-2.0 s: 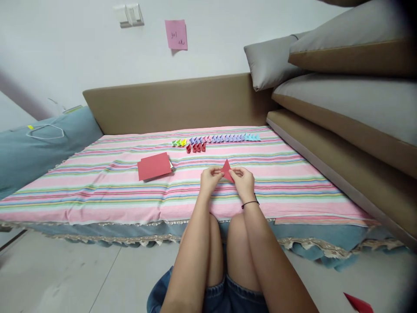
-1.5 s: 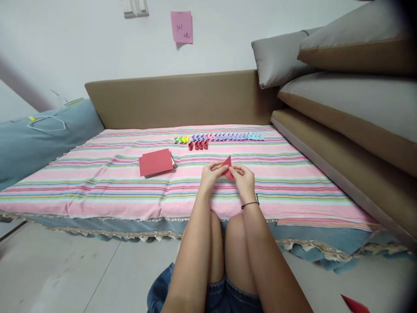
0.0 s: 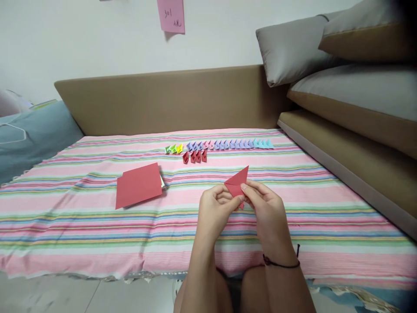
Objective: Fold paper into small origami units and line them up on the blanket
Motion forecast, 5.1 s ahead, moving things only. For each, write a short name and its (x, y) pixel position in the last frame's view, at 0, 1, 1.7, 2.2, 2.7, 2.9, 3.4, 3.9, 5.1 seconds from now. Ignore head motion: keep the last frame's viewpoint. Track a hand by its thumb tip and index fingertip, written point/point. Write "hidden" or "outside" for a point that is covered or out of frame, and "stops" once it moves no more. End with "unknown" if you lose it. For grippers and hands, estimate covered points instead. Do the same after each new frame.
folded red origami paper: (238, 184) (233, 193) (236, 194) (248, 186) (242, 188) (239, 189) (238, 198) (240, 195) (233, 204)
left hand: (250, 198)/(241, 197) (230, 188)/(226, 184) (227, 186)/(224, 187) (254, 202)/(236, 170) (229, 190)/(242, 179) (225, 189)/(235, 179) (243, 197)/(228, 183) (248, 200)/(239, 200) (226, 189)/(230, 203)
right hand: (241, 185)/(243, 181) (237, 195)/(233, 189) (237, 194)/(233, 186) (249, 190)/(248, 188) (248, 190)/(249, 180) (251, 193)/(246, 182) (240, 190)/(239, 185) (248, 184)/(244, 183) (236, 194)/(235, 190)

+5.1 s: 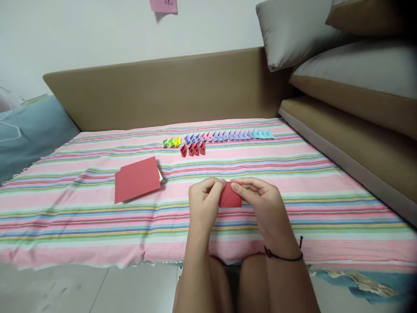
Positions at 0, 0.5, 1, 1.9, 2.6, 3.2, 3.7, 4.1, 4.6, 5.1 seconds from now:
folded red origami paper: (230, 196) (232, 185) (233, 180) (233, 180) (231, 187) (229, 191) (225, 186) (223, 189) (225, 190) (228, 195)
left hand: (223, 180)/(227, 194) (243, 190)/(234, 180) (234, 178)/(234, 181) (240, 186)/(237, 192) (234, 183)/(234, 188) (228, 177)/(225, 176) (221, 175)/(217, 177) (230, 182)/(225, 183) (230, 184)/(221, 175) (230, 187)/(225, 190)
right hand: (233, 185)/(232, 181) (238, 179)/(239, 175) (240, 176)/(241, 173) (241, 177)/(238, 182) (239, 181)/(234, 182) (236, 183)/(231, 190) (226, 189)/(227, 195) (225, 194)/(227, 196) (228, 194)/(228, 197) (233, 197)/(232, 200)

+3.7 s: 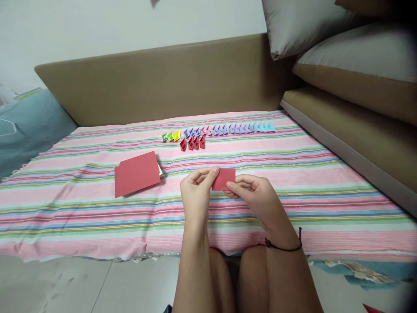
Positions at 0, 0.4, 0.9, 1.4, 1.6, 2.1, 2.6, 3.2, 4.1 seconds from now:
folded red origami paper: (224, 179) (223, 182) (225, 183) (228, 188) stops
left hand: (220, 168)/(216, 171) (229, 175)/(224, 176) (229, 176)/(221, 168) (230, 180)/(225, 183) (227, 179)/(228, 182) (226, 179)/(220, 184) (227, 178)/(218, 182) (226, 177)/(217, 182) (227, 173)/(227, 178)
right hand: (226, 183)/(227, 188) (225, 187)/(227, 189) (228, 187)/(228, 190) (232, 190)/(231, 193) (234, 191)/(232, 193) (233, 190)/(232, 194) (233, 190)/(232, 194) (232, 190)/(231, 194) (235, 178)/(235, 179)

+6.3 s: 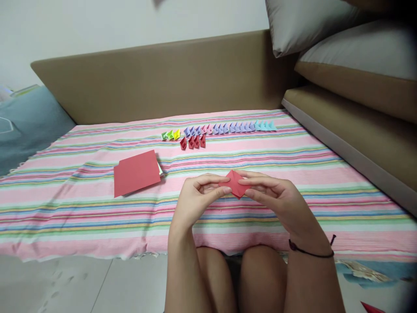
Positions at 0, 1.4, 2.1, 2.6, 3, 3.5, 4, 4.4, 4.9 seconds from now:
folded red origami paper: (236, 183) (237, 173) (239, 178) (237, 176) (242, 176) (242, 177) (240, 178) (240, 179) (237, 184)
left hand: (232, 191)/(230, 180) (234, 181)/(238, 166) (233, 183)/(238, 170) (229, 172)/(235, 166) (236, 183)/(242, 170) (234, 178)/(238, 168) (235, 174)/(232, 164) (237, 170)/(234, 165) (237, 174)/(237, 167)
right hand: (244, 193)/(239, 182) (248, 181)/(243, 175) (250, 179)/(248, 177) (245, 174)/(247, 169) (247, 176)/(242, 173) (251, 170)/(251, 170) (245, 171)/(252, 174) (245, 171)/(253, 170) (242, 173)/(241, 168)

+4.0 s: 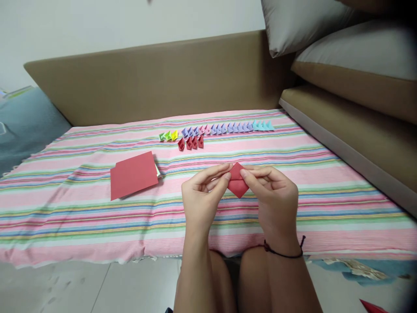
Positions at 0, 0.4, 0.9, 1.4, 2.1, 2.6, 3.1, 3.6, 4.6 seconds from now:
left hand: (233, 175)/(229, 166) (235, 172)/(231, 166) (234, 176)/(235, 168) (233, 176)/(236, 169) (232, 178)/(237, 171) (244, 179)/(236, 173) (239, 177)/(235, 171) (230, 173)/(227, 176) (234, 171)/(235, 172)
right hand: (243, 172)/(250, 176) (243, 172)/(251, 171) (240, 174)/(238, 169) (238, 177)/(241, 167) (240, 175)/(239, 174) (243, 173)/(243, 172) (241, 172)/(241, 172) (245, 171)/(245, 171) (244, 170)/(244, 170)

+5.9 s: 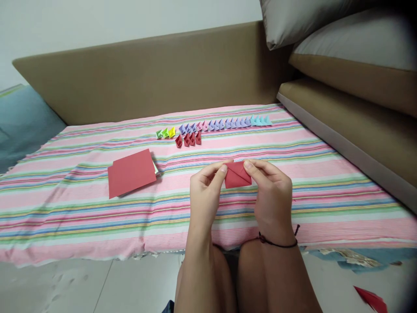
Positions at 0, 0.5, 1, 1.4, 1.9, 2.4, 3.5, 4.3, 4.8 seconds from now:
folded red origami paper: (237, 174) (236, 174) (237, 175) (234, 179) (234, 182) (217, 176) (218, 179) (218, 181) (222, 174)
left hand: (230, 166)/(236, 161) (228, 167)/(232, 160) (227, 166)/(233, 165) (236, 173)/(231, 171) (227, 172)/(230, 174) (217, 172)/(216, 169) (215, 172)/(219, 175) (211, 170)/(217, 176) (221, 174)/(217, 171)
right hand: (246, 162)/(245, 162) (244, 162)/(245, 163) (243, 163)/(243, 163) (241, 166)/(238, 167) (239, 168)/(237, 168) (224, 175)/(229, 159) (222, 172)/(222, 174) (220, 174)/(221, 173) (228, 169)/(229, 166)

